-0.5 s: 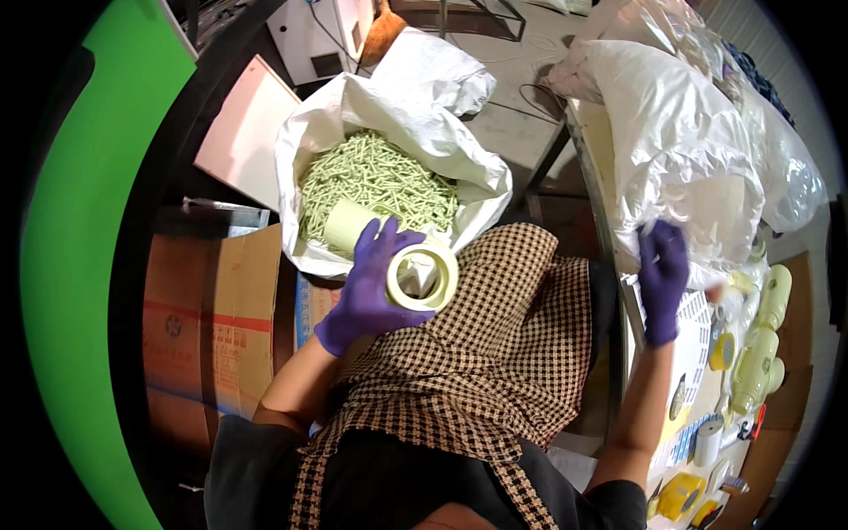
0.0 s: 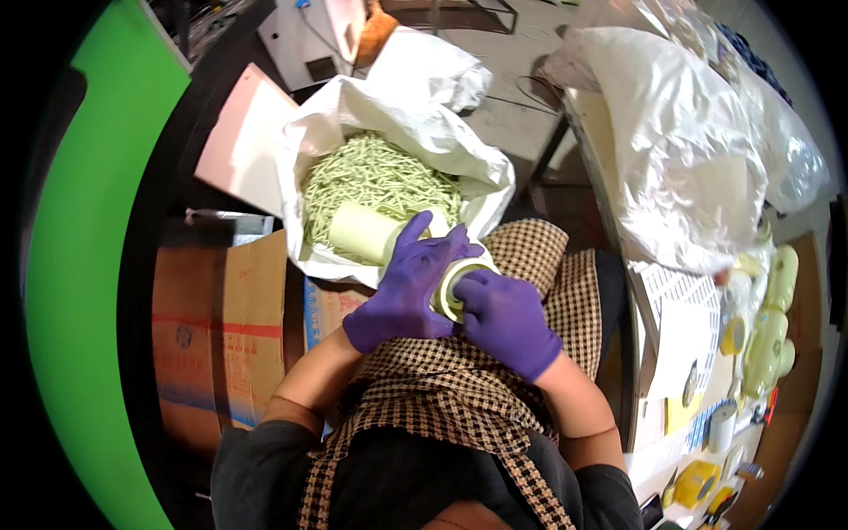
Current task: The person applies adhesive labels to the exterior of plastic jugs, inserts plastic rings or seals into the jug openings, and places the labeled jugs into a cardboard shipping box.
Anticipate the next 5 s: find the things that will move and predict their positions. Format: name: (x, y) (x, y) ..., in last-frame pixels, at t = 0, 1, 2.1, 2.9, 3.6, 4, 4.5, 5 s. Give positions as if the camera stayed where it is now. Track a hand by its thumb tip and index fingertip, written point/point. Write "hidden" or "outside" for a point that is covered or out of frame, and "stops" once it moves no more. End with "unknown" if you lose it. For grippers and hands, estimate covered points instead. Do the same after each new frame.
pale green plastic jug: (465, 282) (518, 287) (528, 302) (546, 293) (534, 332) stops
blue and white barcode sticker: hidden hidden (589, 270) (590, 238) hidden hidden hidden hidden
small utility knife: (690, 383) (690, 383) (690, 383) (690, 383) (684, 369) (689, 358) hidden hidden
white label sheet: (680, 347) (680, 347) (680, 347) (680, 347) (680, 347) (687, 345) (670, 343) (655, 342)
left hand: (457, 317)/(467, 231) (460, 378)/(466, 382) (482, 384)/(499, 400) (485, 383)/(521, 371) (602, 280)/(634, 252) (646, 361)/(674, 356) (658, 351)/(671, 313) (640, 346)/(654, 310)
right hand: (463, 307)/(462, 299) (686, 433)/(699, 431) (602, 264)/(599, 265) (617, 254)/(629, 254) (684, 376)/(689, 365) (690, 364)/(700, 352) (689, 309)/(696, 297) (671, 299)/(673, 287)

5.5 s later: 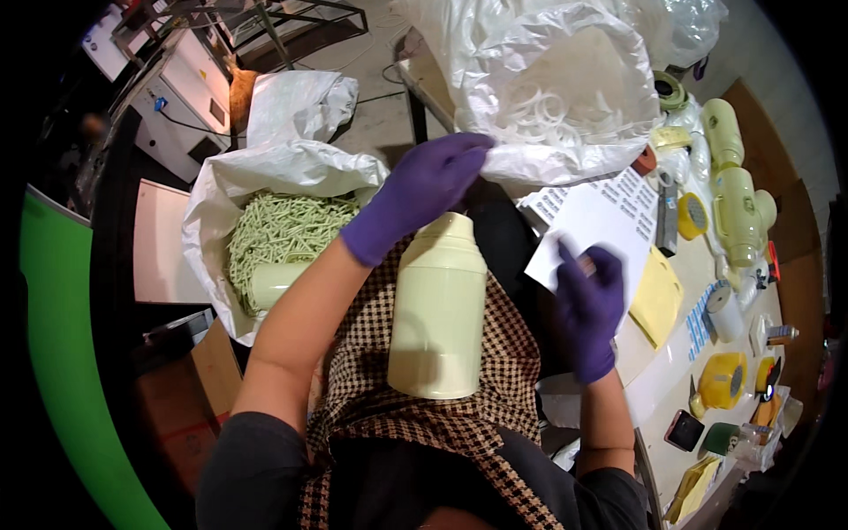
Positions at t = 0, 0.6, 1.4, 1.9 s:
small utility knife: hidden (489, 303) (659, 306) (622, 397)
white label sheet: (599, 233) (599, 233) (599, 233) (607, 249)
yellow backing sheet: (656, 297) (656, 297) (658, 286) (591, 382)
left hand: (479, 156)/(488, 145) (428, 275)/(428, 229) (423, 275)/(421, 230) (554, 290)/(589, 252)
right hand: (562, 278)/(561, 245) (482, 316)/(466, 289) (630, 306)/(661, 299) (600, 388)/(604, 385)

